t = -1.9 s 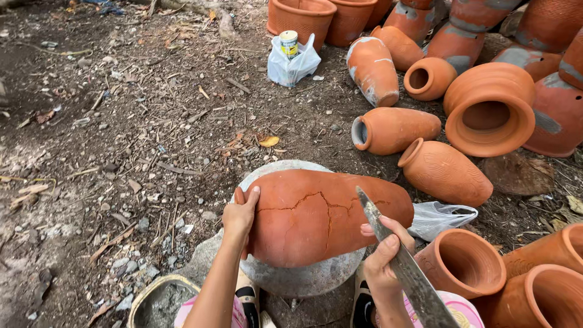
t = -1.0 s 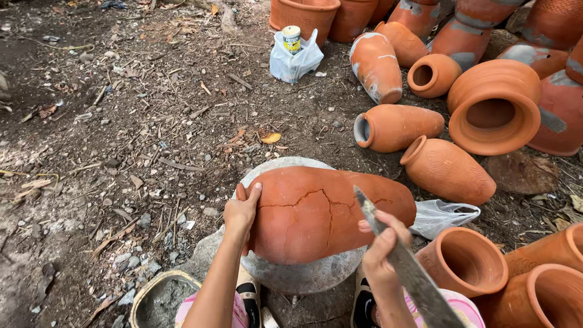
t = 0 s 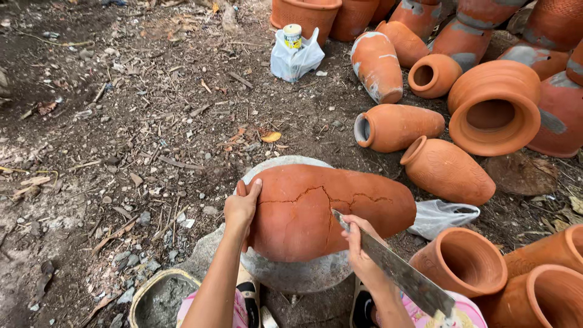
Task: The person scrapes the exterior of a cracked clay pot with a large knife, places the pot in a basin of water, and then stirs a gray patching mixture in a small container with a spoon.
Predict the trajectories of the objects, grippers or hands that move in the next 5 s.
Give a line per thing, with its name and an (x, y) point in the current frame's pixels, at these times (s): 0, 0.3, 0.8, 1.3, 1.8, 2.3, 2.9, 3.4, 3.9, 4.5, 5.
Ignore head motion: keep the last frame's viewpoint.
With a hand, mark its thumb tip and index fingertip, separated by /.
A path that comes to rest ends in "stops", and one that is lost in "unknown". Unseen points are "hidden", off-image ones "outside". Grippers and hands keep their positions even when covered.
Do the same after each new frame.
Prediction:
cracked clay pot: (323, 211) (323, 214) (320, 211) (326, 215) (328, 213) (329, 219) (320, 205) (321, 196) stops
large knife: (396, 269) (399, 271) (437, 231) (499, 255) (503, 271) (497, 271) (427, 260) (385, 251) (391, 252) (390, 249) (393, 246)
left hand: (260, 181)/(247, 196) (259, 180)/(247, 196) (254, 181)/(241, 200) (346, 223)/(337, 190) (346, 208)/(340, 183) (270, 180)/(243, 161) (253, 178)/(234, 190) (244, 171)/(242, 188) stops
right hand: (355, 224)/(348, 216) (355, 226)/(349, 218) (390, 221)/(393, 215) (480, 245)/(459, 236) (511, 261)/(492, 254) (511, 265)/(493, 254) (416, 249)/(412, 239) (373, 240)/(374, 231) (376, 238)/(372, 229) (381, 237)/(376, 227) (376, 230)/(367, 221)

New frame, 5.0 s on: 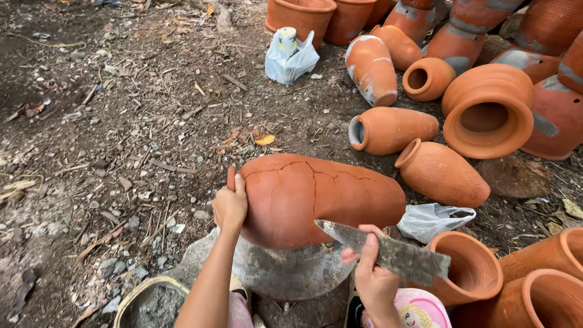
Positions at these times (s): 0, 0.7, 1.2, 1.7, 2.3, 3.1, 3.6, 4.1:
large knife: (385, 252) (414, 271) (394, 258) (382, 251) (385, 249) (378, 251) (404, 267) (370, 251)
right hand: (368, 236)/(360, 227) (399, 249)/(387, 235) (375, 243)/(366, 229) (364, 237)/(356, 226) (366, 234)/(358, 223) (359, 235)/(351, 225) (395, 251)/(384, 231) (354, 236)/(347, 226)

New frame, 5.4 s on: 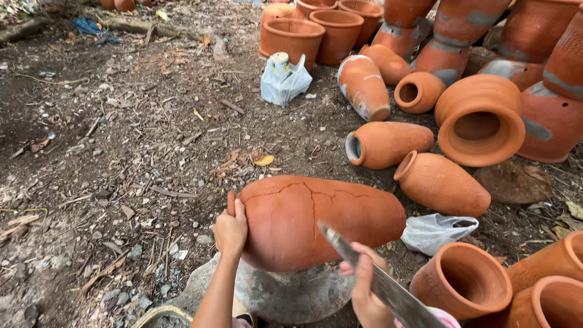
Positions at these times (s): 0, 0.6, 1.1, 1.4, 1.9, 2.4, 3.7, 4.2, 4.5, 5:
large knife: (381, 282) (380, 287) (373, 276) (373, 279) (380, 284) (385, 286) (393, 297) (404, 290) (405, 287) (387, 276)
right hand: (362, 259)/(357, 245) (363, 263)/(358, 246) (347, 250)/(343, 240) (348, 252)/(343, 242) (370, 265)/(368, 245) (362, 254)/(355, 240) (371, 267)/(361, 256) (378, 261)/(364, 252) (382, 262)/(369, 251) (354, 254)/(344, 252)

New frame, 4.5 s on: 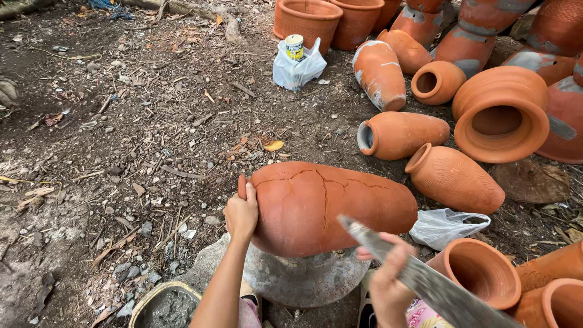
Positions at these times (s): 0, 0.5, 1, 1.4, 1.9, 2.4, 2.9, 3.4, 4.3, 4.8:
cracked clay pot: (327, 207) (327, 209) (327, 206) (326, 209) (336, 216) stops
large knife: (419, 276) (401, 264) (400, 266) (392, 262) (405, 266) (408, 277) (396, 267) (410, 280) (414, 278) (406, 271)
left hand: (250, 184)/(250, 198) (251, 185)/(249, 199) (250, 184)/(249, 199) (249, 184)/(248, 198) (260, 195)/(252, 193) (258, 197)/(247, 197) stops
right hand: (397, 249)/(384, 239) (368, 240)/(356, 237) (365, 239)/(357, 235) (362, 240)/(349, 237) (358, 239)/(350, 234) (382, 245)/(372, 240) (350, 237)/(341, 236) (392, 248)/(379, 240) (391, 248)/(374, 241) (355, 240)/(342, 237)

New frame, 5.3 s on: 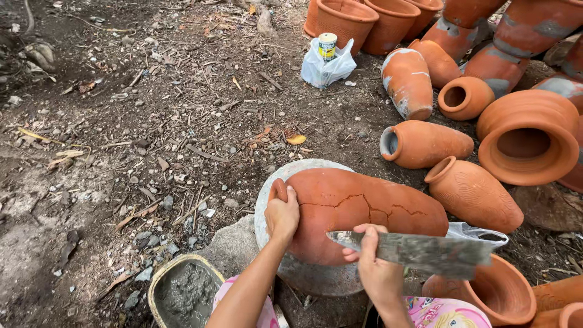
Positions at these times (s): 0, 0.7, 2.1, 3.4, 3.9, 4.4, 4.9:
cracked clay pot: (360, 215) (361, 213) (359, 224) (344, 226) stops
large knife: (412, 251) (436, 278) (564, 268) (484, 264) (532, 310) (483, 275) (452, 280)
left hand: (292, 186)/(288, 201) (291, 183)/(283, 188) (399, 249)/(403, 211) (275, 197)/(269, 212) (275, 199)/(272, 214) (272, 200)/(269, 220) (274, 193)/(267, 205)
right hand: (369, 229)/(358, 229) (393, 240)/(380, 233) (510, 229)/(517, 225) (456, 235)/(446, 234) (478, 249)/(460, 242) (456, 242)/(436, 238) (425, 242)/(412, 236)

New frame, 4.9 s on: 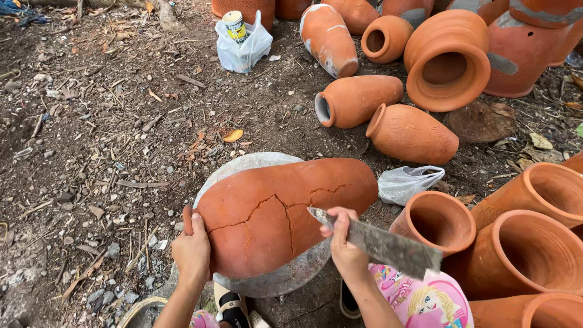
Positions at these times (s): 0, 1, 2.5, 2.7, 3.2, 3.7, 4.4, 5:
large knife: (378, 242) (402, 258) (333, 234) (339, 237) (334, 234) (342, 238) (352, 232) (356, 235)
left hand: (195, 215)/(199, 227) (195, 200)/(197, 215) (196, 172)/(190, 166) stops
right hand: (346, 215)/(336, 212) (350, 227)/(339, 219) (304, 223)/(297, 216) (297, 222)/(291, 214) (293, 223)/(285, 213) (293, 225)/(284, 215) (303, 219)/(293, 211) (304, 218)/(293, 208)

